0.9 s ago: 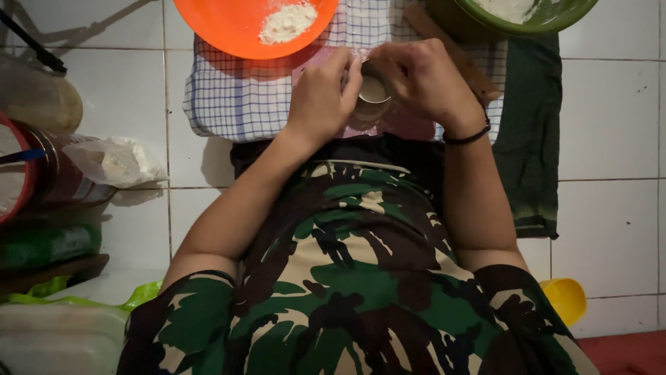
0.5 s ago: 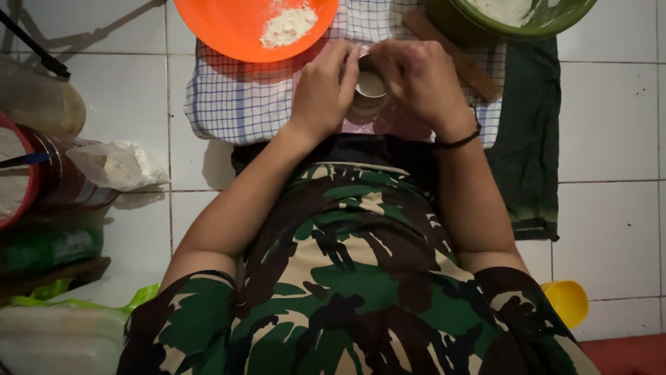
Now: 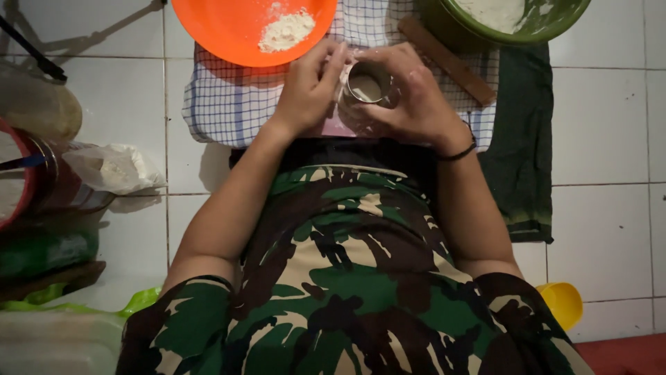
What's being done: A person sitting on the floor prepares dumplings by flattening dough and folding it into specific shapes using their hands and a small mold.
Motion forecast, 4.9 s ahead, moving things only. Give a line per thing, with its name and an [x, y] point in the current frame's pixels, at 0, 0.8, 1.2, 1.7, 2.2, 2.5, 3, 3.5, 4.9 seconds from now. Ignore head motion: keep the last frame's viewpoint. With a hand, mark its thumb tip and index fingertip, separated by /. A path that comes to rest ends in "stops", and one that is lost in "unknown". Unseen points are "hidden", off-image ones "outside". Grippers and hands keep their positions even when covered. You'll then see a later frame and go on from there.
round metal dough cutter: [367, 86] [362, 10] stops
strip of excess dough: hidden [358, 69] [358, 69] [365, 75] [368, 74] [361, 73] [351, 78] [361, 80] [378, 79]
left hand: [345, 53]/[349, 61] [335, 51]/[339, 60] [338, 52]/[340, 61] [355, 73]/[355, 53] [355, 90]/[358, 68] [349, 81]/[354, 66] [346, 84]/[350, 67] [348, 93]/[348, 66] [308, 139]/[310, 127]
right hand: [359, 107]/[357, 56] [379, 33]/[378, 1] [377, 78]/[383, 71] [388, 77]/[389, 61] [382, 78]/[386, 66] [377, 82]/[375, 66] [355, 98]/[354, 66] [373, 85]/[368, 65] [381, 84]/[374, 61]

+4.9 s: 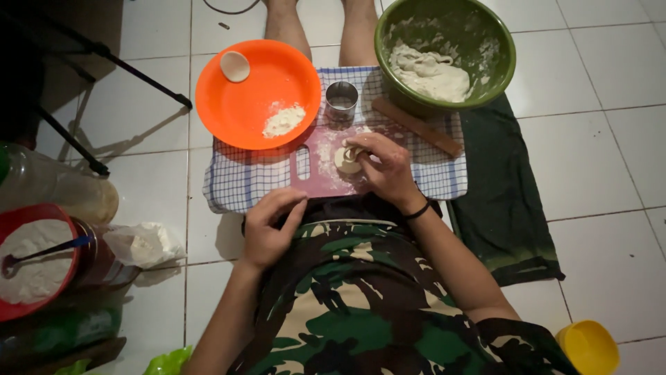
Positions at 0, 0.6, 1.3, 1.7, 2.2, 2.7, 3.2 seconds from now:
strip of excess dough: [354, 152] [351, 152] [346, 142] [350, 149] [427, 61] stops
left hand: [303, 205]/[304, 195] [308, 181]/[307, 174] [339, 148]/[337, 135] [341, 152]/[345, 141] [339, 144]/[340, 134] [341, 148]/[341, 133] [352, 175]/[354, 144]
right hand: [359, 155]/[349, 139] [361, 153]/[349, 139] [363, 160]/[351, 133] [359, 152]/[356, 138] [459, 47]/[458, 42] [364, 153]/[357, 140] [372, 144]/[370, 133]

